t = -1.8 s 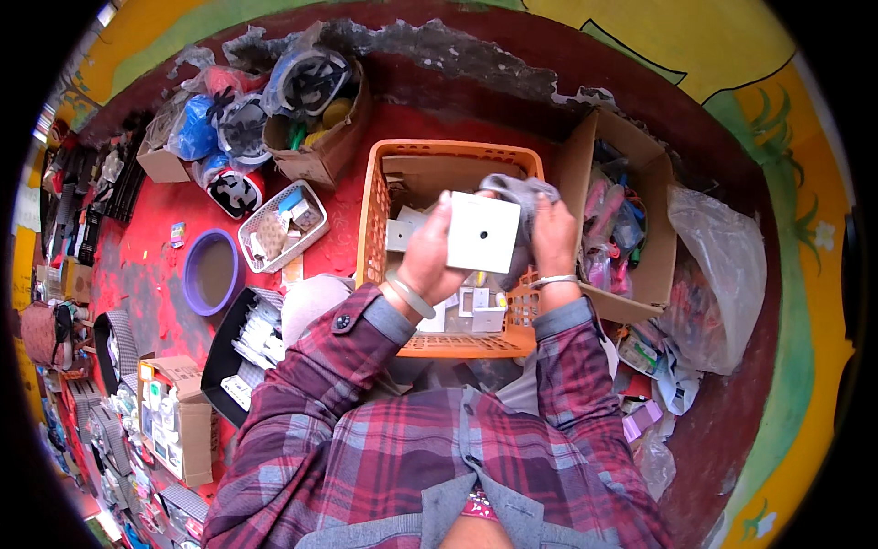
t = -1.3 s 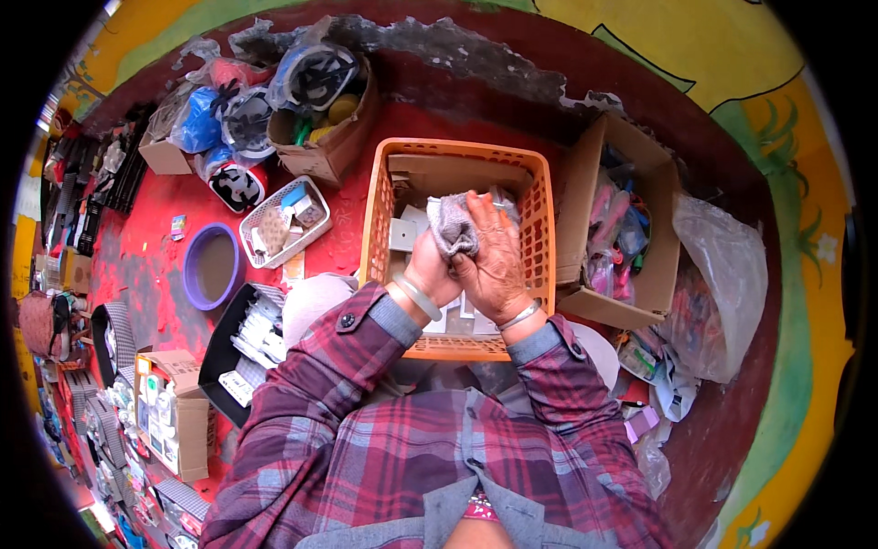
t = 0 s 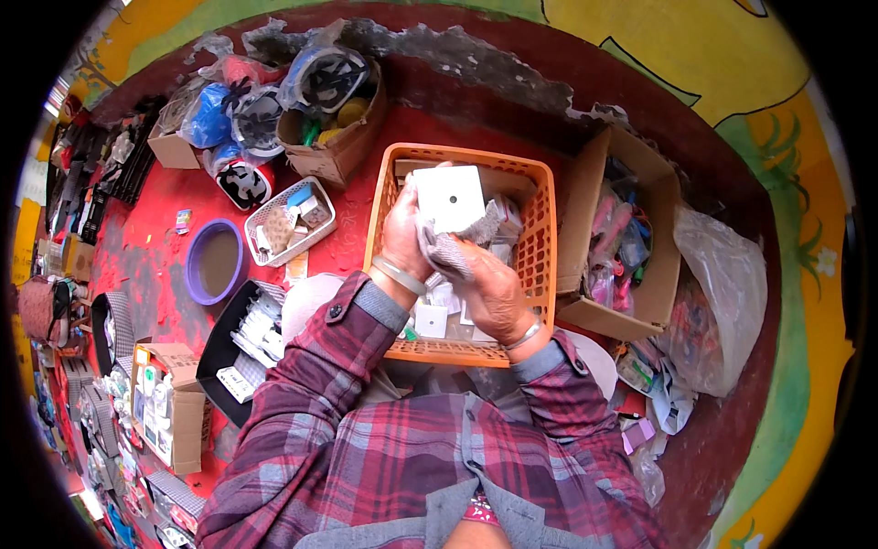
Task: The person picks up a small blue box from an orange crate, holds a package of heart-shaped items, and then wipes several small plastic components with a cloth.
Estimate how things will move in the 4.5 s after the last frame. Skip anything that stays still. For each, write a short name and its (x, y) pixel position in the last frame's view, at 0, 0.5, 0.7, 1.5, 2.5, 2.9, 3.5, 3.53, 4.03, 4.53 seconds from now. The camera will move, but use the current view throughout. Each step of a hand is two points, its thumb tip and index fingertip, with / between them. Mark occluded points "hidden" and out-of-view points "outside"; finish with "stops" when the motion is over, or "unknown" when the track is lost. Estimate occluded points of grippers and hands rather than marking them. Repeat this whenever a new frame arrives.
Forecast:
white square wall socket plate: (451, 199) (465, 206) (473, 213) hidden (479, 235) (488, 231) (465, 219) (461, 214) (453, 209) (456, 217)
grey wiping cloth: (443, 253) (524, 223) (504, 224) (489, 218) (500, 222) (518, 217) (499, 205) (493, 207) (469, 224) (474, 223)
left hand: (413, 175)/(452, 167) (471, 221)/(471, 173) (485, 241)/(486, 188) (492, 273)/(509, 235) (470, 259)/(502, 220) (477, 259)/(500, 216) (440, 188)/(470, 187) (435, 184)/(466, 182) (439, 187)/(466, 184) (442, 187)/(470, 188)
right hand: (465, 275)/(455, 241) (541, 228)/(534, 201) (501, 239)/(510, 215) (497, 246)/(503, 222) (512, 241)/(508, 212) (527, 235)/(522, 205) (511, 242)/(499, 204) (508, 248)/(492, 211) (499, 251)/(476, 223) (496, 258)/(473, 229)

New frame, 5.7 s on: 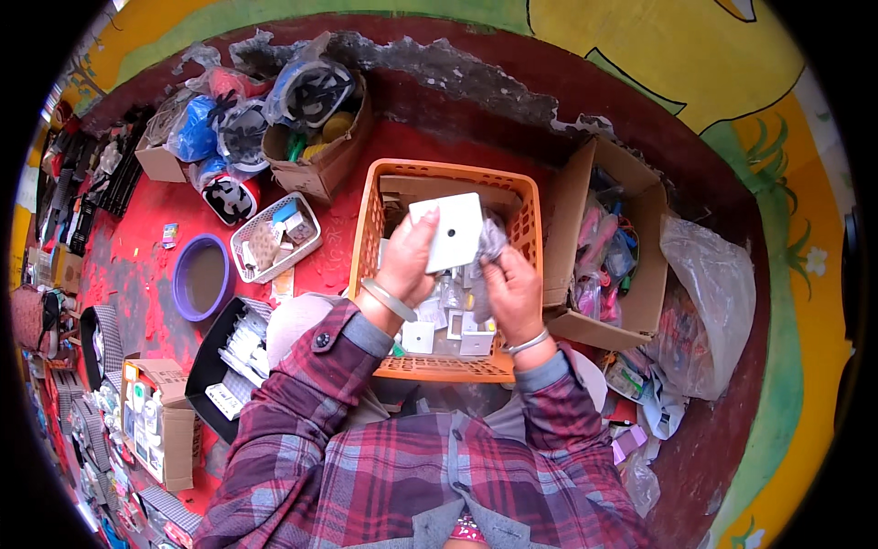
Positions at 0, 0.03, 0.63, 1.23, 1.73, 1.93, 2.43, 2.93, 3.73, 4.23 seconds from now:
white square wall socket plate: (450, 232) (447, 229) (469, 259) (453, 234) (440, 222) (441, 224) (448, 240) (450, 234) (470, 231) (469, 249)
grey wiping cloth: (490, 247) (488, 244) (500, 221) (487, 225) (474, 230) (480, 225) (484, 232) (449, 255) (565, 234) (498, 263)
left hand: (443, 211)/(461, 209) (434, 204)/(453, 202) (459, 234)/(476, 229) (434, 210)/(456, 205) (415, 202)/(438, 195) (413, 207)/(440, 203) (425, 231)/(448, 224) (424, 232)/(450, 226) (464, 256)/(469, 218) (467, 263)/(481, 235)
right hand: (486, 258)/(489, 231) (480, 264)/(485, 235) (495, 250)/(497, 213) (491, 251)/(486, 218) (484, 259)/(472, 226) (495, 255)/(484, 224) (484, 257)/(488, 233) (441, 283)/(433, 272) (593, 234)/(588, 220) (509, 254)/(506, 221)

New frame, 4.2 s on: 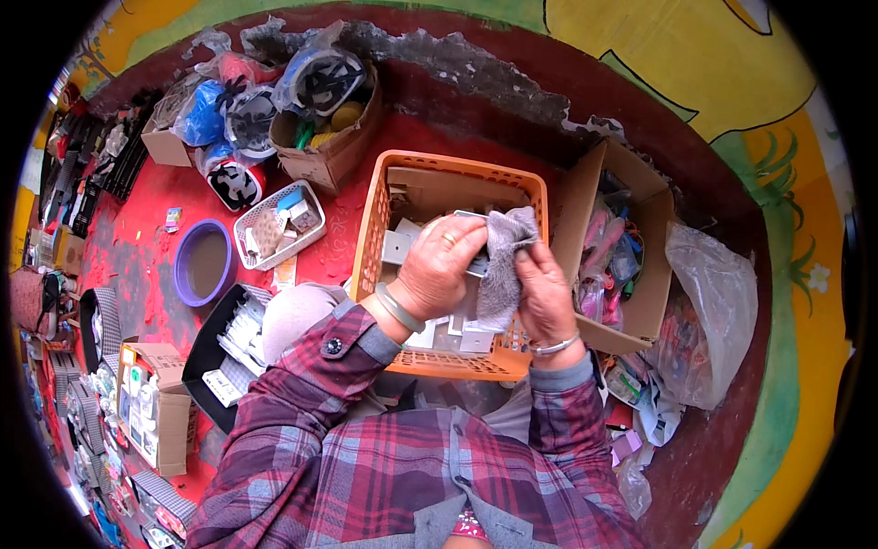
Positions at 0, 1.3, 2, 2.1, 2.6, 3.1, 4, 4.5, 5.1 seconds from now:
white square wall socket plate: (476, 244) (490, 261) (478, 283) (496, 246) (484, 230) (487, 265) (484, 260) (474, 293) (473, 254)
grey wiping cloth: (505, 261) (530, 258) (514, 266) (530, 260) (521, 261) (525, 268) (520, 261) (498, 254) (568, 253)
left hand: (473, 259)/(489, 231) (484, 257)/(501, 246) (482, 258)/(484, 256) (465, 226)/(479, 221) (474, 247)/(479, 223) (476, 275)/(484, 250) (472, 265)/(478, 246) (463, 302)/(478, 283) (455, 254)/(464, 235)
right hand: (516, 252)/(515, 218) (536, 248)/(541, 223) (517, 255)/(514, 229) (537, 239)/(540, 219) (531, 240)/(535, 220) (530, 258)/(526, 229) (525, 256)/(526, 240) (500, 279)/(491, 271) (598, 238)/(590, 220)

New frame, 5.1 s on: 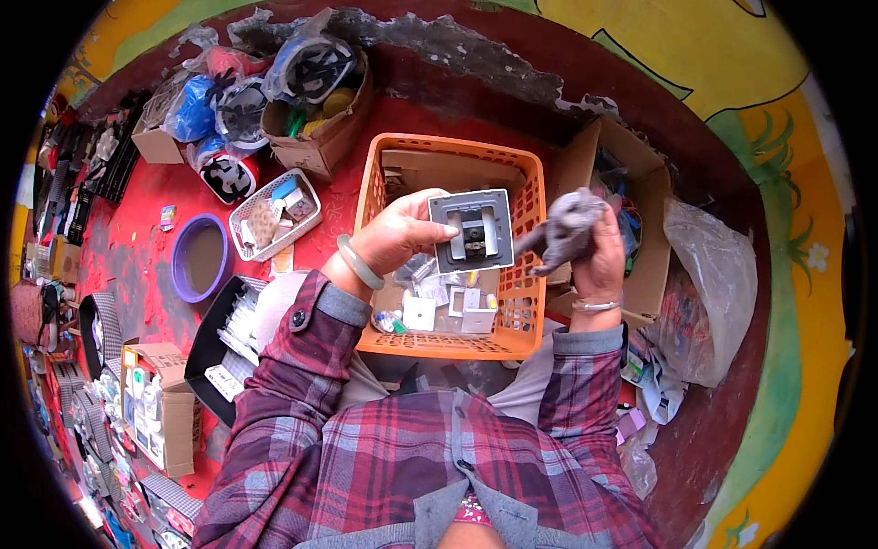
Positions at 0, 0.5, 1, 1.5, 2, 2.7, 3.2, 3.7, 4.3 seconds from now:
white square wall socket plate: (472, 231) (466, 268) (467, 261) (463, 247) (462, 269) (458, 211) (469, 221) (460, 216) (467, 233)
grey wiping cloth: (567, 228) (503, 252) (502, 264) (523, 259) (490, 249) (507, 238) (492, 231) (566, 209) (509, 222)
left hand: (454, 231)/(462, 212) (475, 252)/(477, 254) (476, 234)/(480, 238) (464, 219)/(470, 223) (475, 233)/(479, 238) (437, 186)/(447, 175) (460, 215)/(468, 199) (427, 181)/(473, 180) (444, 194)/(488, 193)
right hand: (597, 212)/(588, 194) (508, 225)/(497, 210) (492, 232)/(490, 226) (522, 235)/(513, 230) (494, 229)/(483, 211) (540, 204)/(515, 191) (493, 223)/(503, 190) (598, 199)/(594, 185) (519, 224)/(522, 188)

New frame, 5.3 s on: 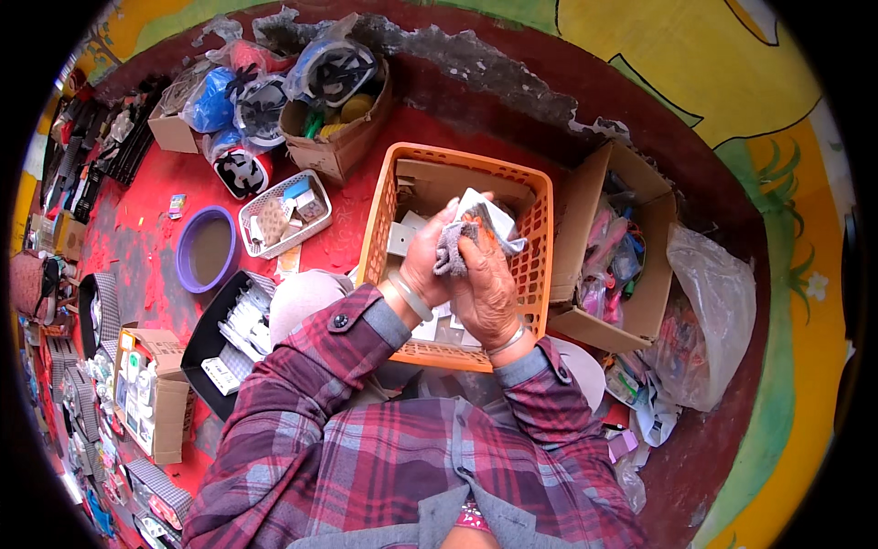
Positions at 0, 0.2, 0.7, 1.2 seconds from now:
white square wall socket plate: (483, 217) (464, 245) (469, 232) (491, 210)
grey wiping cloth: (461, 240) (482, 226) (492, 225) (473, 238)
right hand: (456, 270)/(458, 235) (479, 252)/(489, 212) (488, 250)/(498, 208) (454, 276)/(455, 236)

